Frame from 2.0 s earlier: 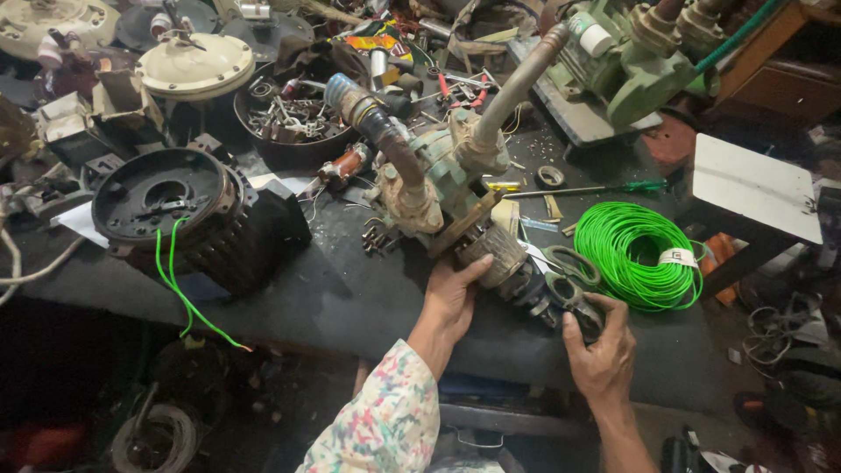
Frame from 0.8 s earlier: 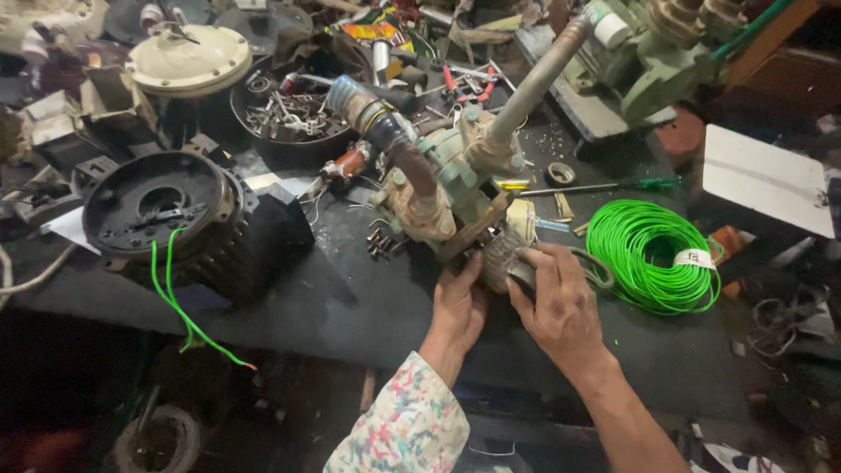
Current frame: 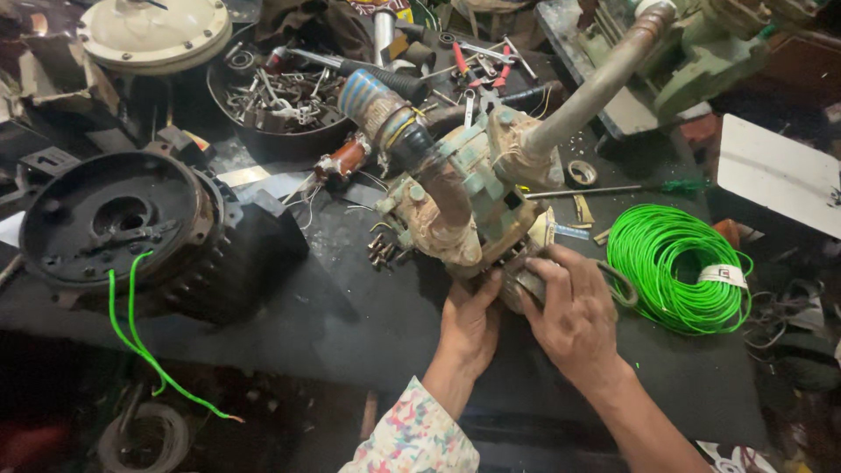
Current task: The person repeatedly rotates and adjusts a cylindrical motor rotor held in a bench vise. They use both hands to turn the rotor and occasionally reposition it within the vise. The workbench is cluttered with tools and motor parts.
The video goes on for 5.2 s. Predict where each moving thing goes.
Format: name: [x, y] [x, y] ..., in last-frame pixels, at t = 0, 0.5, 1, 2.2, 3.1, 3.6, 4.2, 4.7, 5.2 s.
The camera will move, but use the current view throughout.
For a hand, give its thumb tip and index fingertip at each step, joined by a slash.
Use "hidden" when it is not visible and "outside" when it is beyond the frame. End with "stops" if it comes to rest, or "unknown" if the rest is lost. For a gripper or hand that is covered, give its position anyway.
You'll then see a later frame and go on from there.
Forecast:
small dark metal ring: [532, 282] [528, 288] [531, 299] [526, 302] [517, 300] [526, 305] [527, 291] [530, 298] [529, 290]
right hand: [526, 295]/[537, 265] [517, 295]/[529, 262] [517, 300]/[532, 271] [512, 304]/[525, 275] [513, 312]/[519, 282] [509, 297]/[528, 269] [516, 296]/[534, 274] [514, 296]/[536, 270] [514, 292]/[533, 264]

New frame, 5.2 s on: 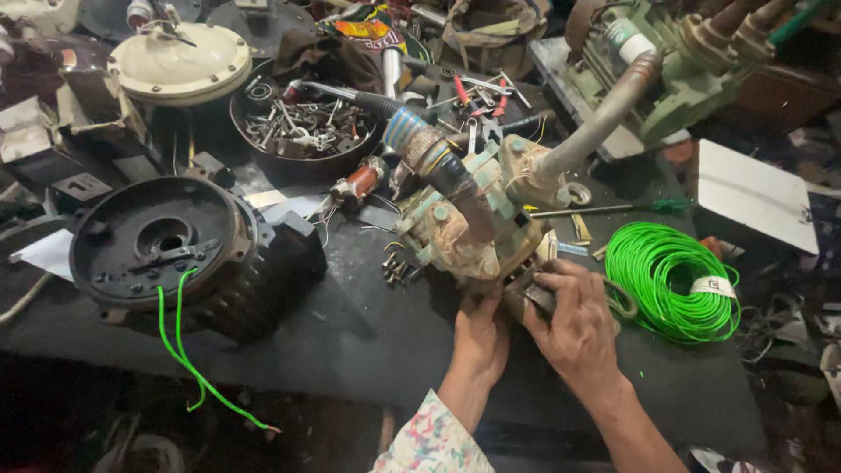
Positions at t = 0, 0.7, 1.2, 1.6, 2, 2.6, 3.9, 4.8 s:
small dark metal ring: [541, 297] [553, 317] [554, 320] [562, 318] [557, 312] [565, 314] [571, 288] [562, 273]
left hand: [495, 284]/[495, 267] [509, 289]/[496, 262] [515, 287]/[496, 258] [510, 284]/[495, 255] [508, 288]/[496, 258] [511, 288]/[498, 262] [508, 285]/[503, 260] [505, 284]/[499, 260]
right hand: [527, 299]/[545, 272] [540, 318]/[556, 295] [538, 319]/[554, 294] [543, 316]/[562, 291] [548, 323]/[565, 300] [551, 327]/[570, 304] [561, 301]/[572, 273] [548, 282]/[558, 259]

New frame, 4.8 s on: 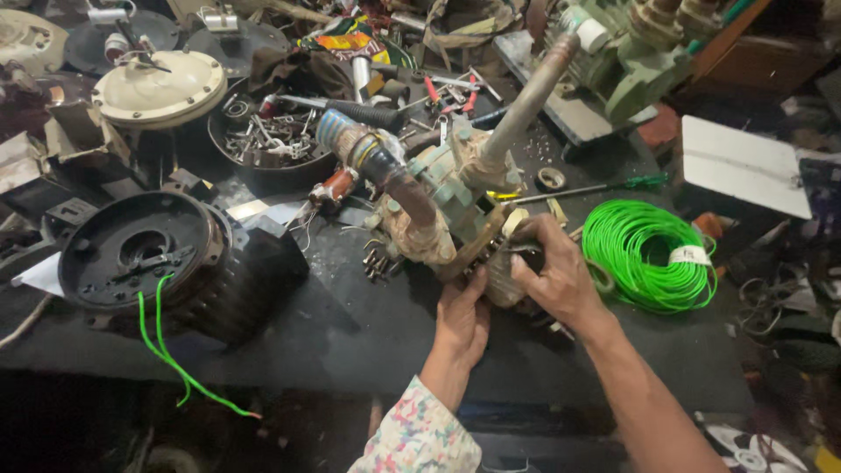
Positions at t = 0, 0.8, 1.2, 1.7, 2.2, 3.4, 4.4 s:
small dark metal ring: [530, 256] [538, 265] [531, 263] [544, 272] [531, 256] stops
right hand: [517, 266]/[526, 242] [517, 266]/[531, 253] [513, 272]/[533, 259] [520, 270]/[532, 251] [514, 263]/[526, 251] [518, 265]/[531, 253] [520, 259]/[532, 239]

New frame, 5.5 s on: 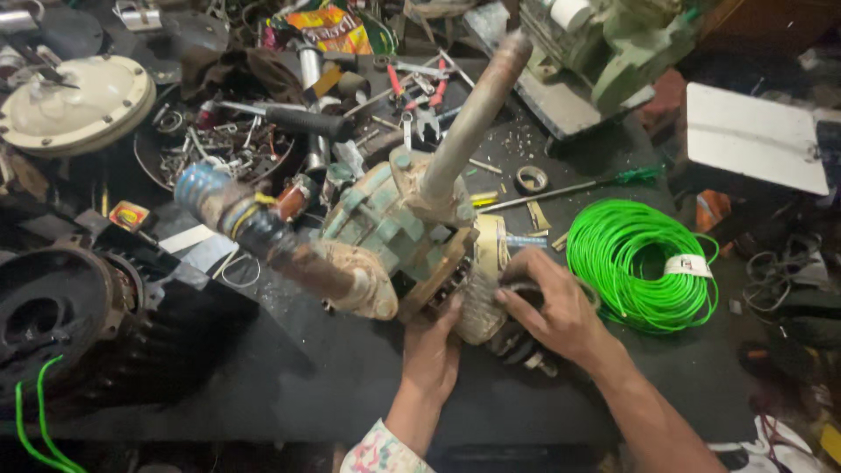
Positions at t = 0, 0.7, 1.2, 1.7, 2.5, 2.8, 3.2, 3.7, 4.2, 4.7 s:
water pump assembly with pipes and rotor: [418, 250] [407, 250] [418, 251] [413, 246] [413, 236] [407, 240] [414, 240] [418, 239] [420, 236] [428, 234]
small dark metal ring: [524, 297] [520, 292] [507, 305] [499, 309] [525, 349] [540, 341] [504, 349] [491, 340] [481, 335] [466, 332]
left hand: [457, 303]/[442, 274] [460, 297]/[429, 268] [459, 303]/[450, 271] [455, 299]/[449, 264] [443, 291]/[445, 262] [446, 294]/[433, 262] [445, 297]/[432, 264] [438, 295]/[435, 266] [444, 299]/[427, 266] [449, 297]/[436, 268]
right hand: [493, 294]/[501, 274] [498, 290]/[510, 269] [483, 307]/[496, 285] [479, 309]/[496, 280] [502, 355]/[520, 326] [515, 340]/[535, 313] [484, 352]/[502, 327] [478, 339]/[485, 314] [469, 335]/[474, 309] [465, 341]/[469, 318]

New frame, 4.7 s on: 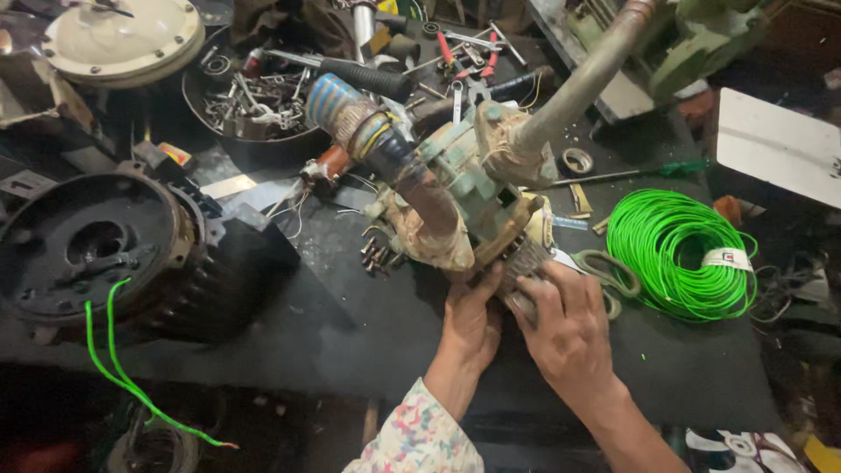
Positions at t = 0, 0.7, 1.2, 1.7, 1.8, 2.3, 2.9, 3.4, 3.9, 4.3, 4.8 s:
water pump assembly with pipes and rotor: [478, 206] [475, 205] [471, 207] [473, 209] [469, 210] [464, 208] [471, 203] [465, 204] stops
small dark metal ring: [524, 302] [527, 293] [615, 330] [605, 329] [613, 326] [590, 277] [581, 248] [568, 230] stops
left hand: [497, 270]/[480, 242] [493, 267]/[488, 243] [500, 267]/[486, 237] [503, 267]/[494, 235] stops
right hand: [520, 312]/[532, 288] [518, 301]/[533, 277] [595, 328]/[620, 307] [584, 328]/[602, 307] [589, 322]/[608, 300] [568, 284]/[578, 255] [564, 264]/[566, 234] [543, 241]/[561, 230] [537, 242]/[554, 233] [542, 241]/[560, 231] [545, 234]/[556, 230]

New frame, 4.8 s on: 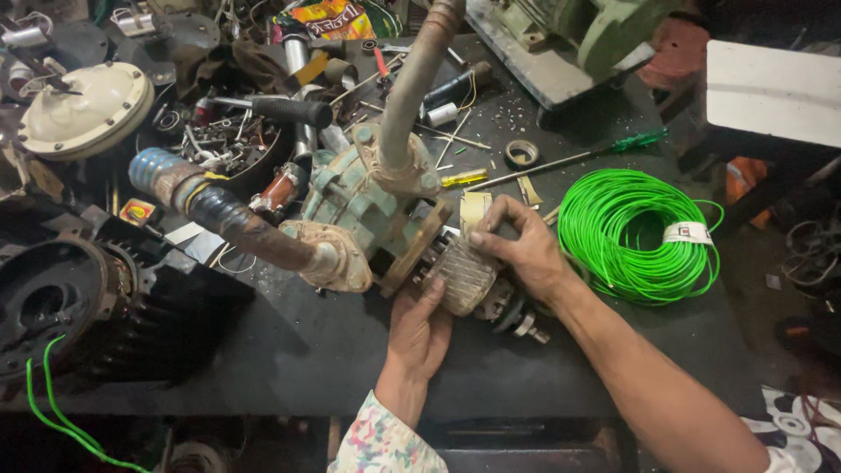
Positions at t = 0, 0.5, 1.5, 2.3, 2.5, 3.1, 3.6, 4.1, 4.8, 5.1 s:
small dark metal ring: [498, 234] [507, 236] [506, 249] [505, 245] [504, 246] [505, 258] [500, 263] [501, 258] [506, 245] [502, 254]
left hand: [438, 281]/[436, 249] [440, 281]/[431, 248] [442, 285]/[428, 251] [445, 281]/[429, 246] [449, 279]/[431, 246] [450, 282]/[434, 244] [462, 273]/[436, 242] [442, 276]/[427, 244] [453, 275]/[433, 246] [454, 272]/[437, 246]
right hand: [476, 242]/[491, 236] [477, 248]/[493, 243] [476, 257]/[498, 246] [476, 254]/[497, 249] [476, 256]/[495, 246] [472, 267]/[494, 265] [470, 270]/[494, 260] [472, 267]/[496, 257] [478, 252]/[500, 249] [473, 258]/[497, 257]

